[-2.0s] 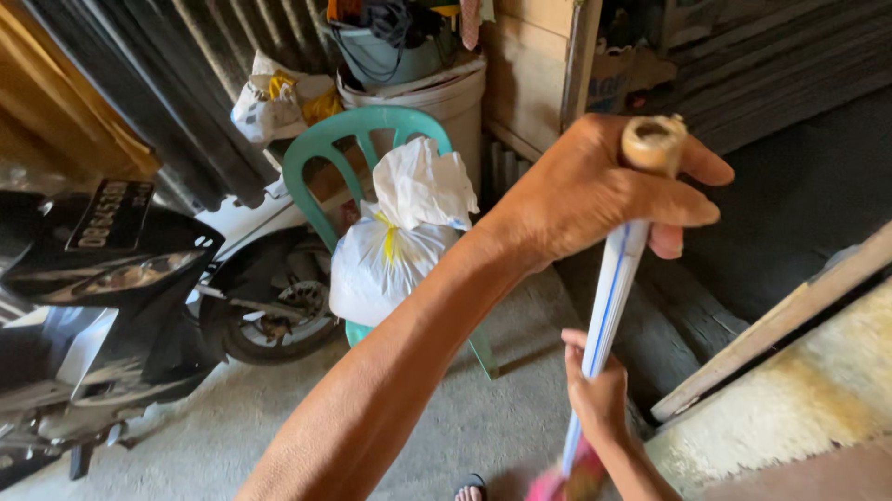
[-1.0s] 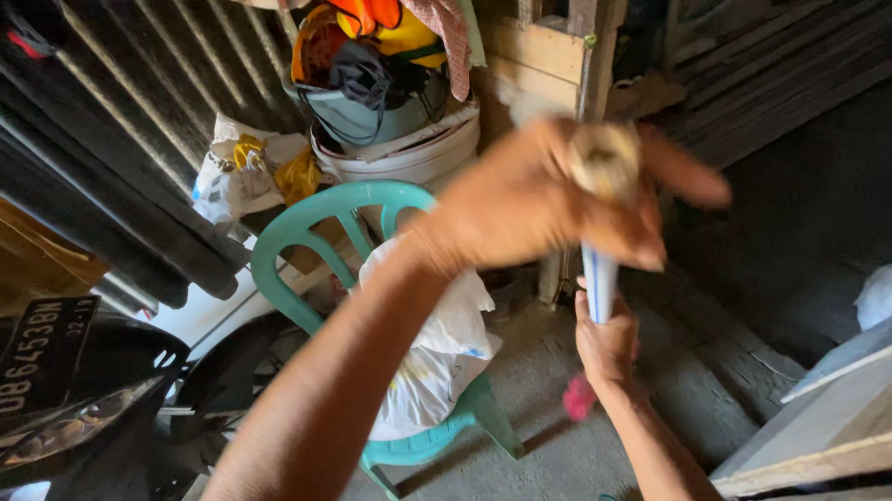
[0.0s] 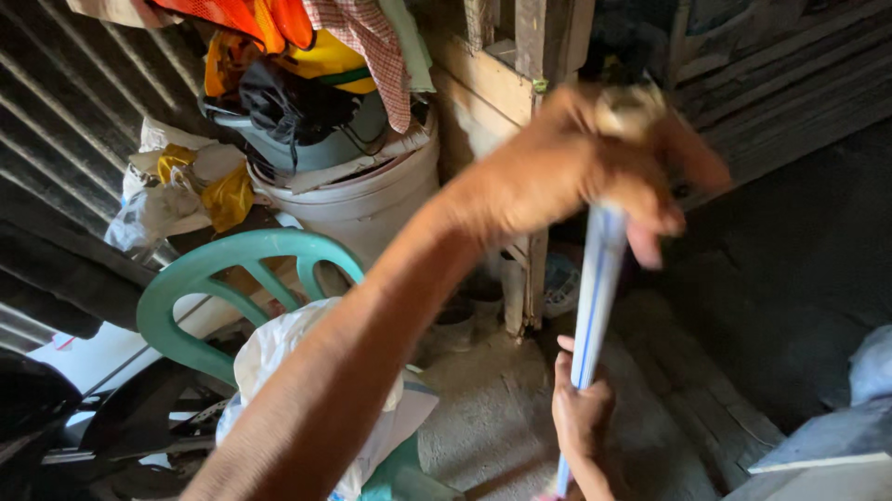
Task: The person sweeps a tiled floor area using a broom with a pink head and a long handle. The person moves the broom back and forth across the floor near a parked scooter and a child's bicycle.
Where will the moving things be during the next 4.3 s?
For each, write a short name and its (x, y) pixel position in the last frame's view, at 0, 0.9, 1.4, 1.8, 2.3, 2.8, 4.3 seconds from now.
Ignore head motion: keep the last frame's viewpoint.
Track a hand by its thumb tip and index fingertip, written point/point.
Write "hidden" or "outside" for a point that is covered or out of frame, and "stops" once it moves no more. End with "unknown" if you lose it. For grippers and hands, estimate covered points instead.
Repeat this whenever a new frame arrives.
pink broom with blue-striped handle: (588, 348) (665, 358) (668, 332) (680, 342) (705, 380) outside hidden
left hand: (674, 221)/(678, 220) (740, 341)/(773, 306) (720, 260)/(746, 227) (795, 450)/(842, 416) unknown
right hand: (563, 360)/(567, 345) (640, 348)/(640, 348) (644, 336)/(648, 335) (630, 308)/(634, 309) (633, 347)/(635, 342) outside outside

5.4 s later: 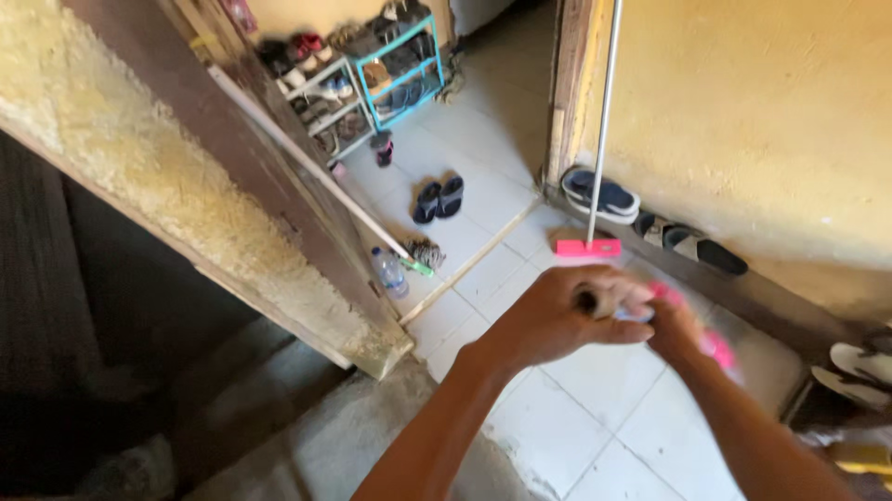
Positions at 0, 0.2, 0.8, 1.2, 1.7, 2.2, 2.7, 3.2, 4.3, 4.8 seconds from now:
pink broom with blue-striped handle: (644, 315) (555, 300) (600, 269) (555, 321) (622, 409) (647, 454) outside outside outside outside
left hand: (645, 338)/(646, 305) (566, 267)/(562, 260) (655, 138)/(644, 98) (575, 278)/(582, 254) (820, 349)/(838, 277) outside unknown
right hand: (634, 315)/(636, 299) (547, 318)/(553, 311) (582, 288)/(590, 266) (550, 329)/(549, 316) (593, 383)/(589, 367) (590, 419)/(585, 405) outside outside outside outside/(607, 495)

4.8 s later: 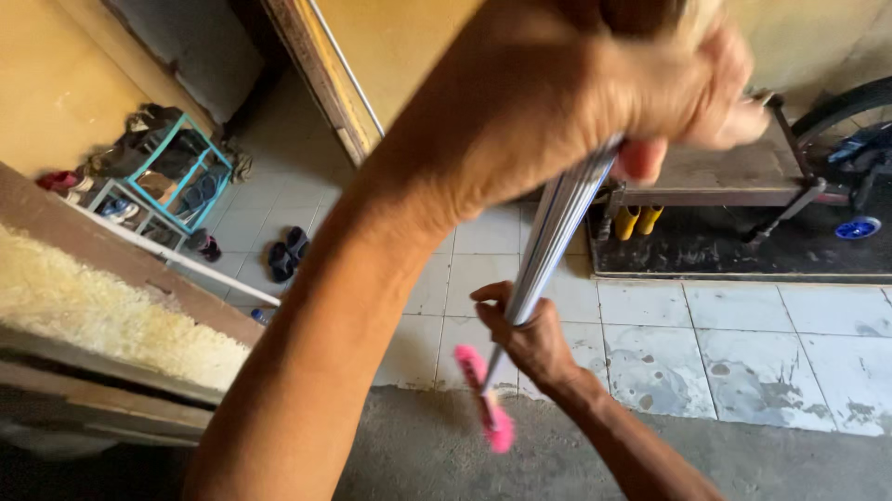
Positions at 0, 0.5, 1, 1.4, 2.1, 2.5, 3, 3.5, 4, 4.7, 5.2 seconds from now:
pink broom with blue-striped handle: (527, 292) (592, 342) (329, 304) (327, 304) (318, 273) (228, 232) (121, 294) (181, 270) (93, 189) (119, 312) (91, 285)
left hand: (719, 152)/(694, 136) (613, 285)/(621, 250) (289, 192)/(312, 152) (194, 270)/(218, 230) (183, 253)/(201, 218) (185, 223)/(189, 205) outside outside outside/(19, 237) outside outside
right hand: (484, 311)/(476, 307) (574, 360)/(571, 350) (342, 330)/(338, 311) (372, 310)/(368, 307) (370, 277)/(373, 271) (233, 243)/(227, 237) (192, 333)/(185, 331) (249, 282)/(243, 275) (69, 373)/(68, 372) (176, 343)/(176, 340) (162, 316)/(162, 311)

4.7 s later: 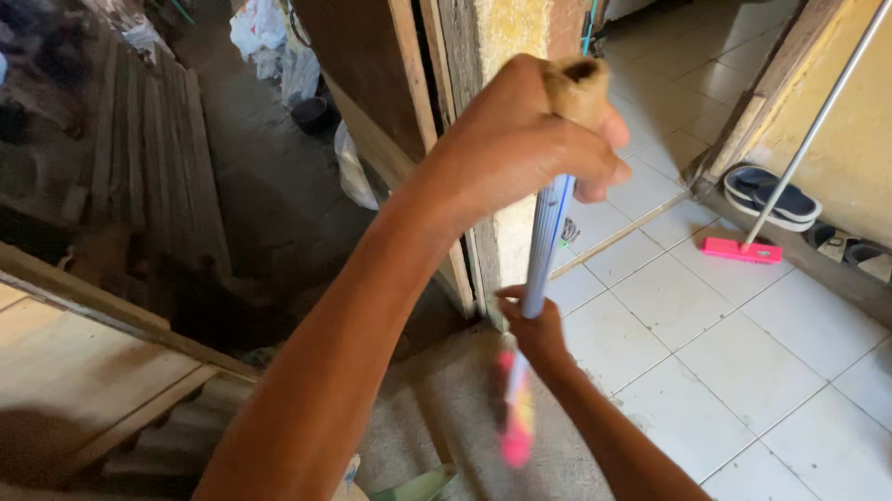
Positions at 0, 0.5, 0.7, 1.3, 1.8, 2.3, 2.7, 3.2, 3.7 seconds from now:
pink broom with blue-striped handle: (537, 289) (593, 289) (669, 339) (552, 299) (656, 304) (570, 296) (542, 289) (639, 302) (484, 268)
left hand: (607, 172)/(605, 154) (828, 112)/(807, 80) (752, 166)/(744, 141) (734, 214)/(711, 211) (713, 95)/(700, 88) (701, 206)/(684, 196) (793, 146)/(746, 123) (646, 192)/(632, 187) (596, 193)/(566, 184)
right hand: (502, 306)/(499, 300) (537, 298)/(534, 288) (631, 343)/(626, 327) (495, 305)/(496, 295) (608, 302)/(610, 282) (524, 309)/(523, 301) (474, 304)/(474, 293) (621, 324)/(619, 314) (442, 288)/(441, 279)

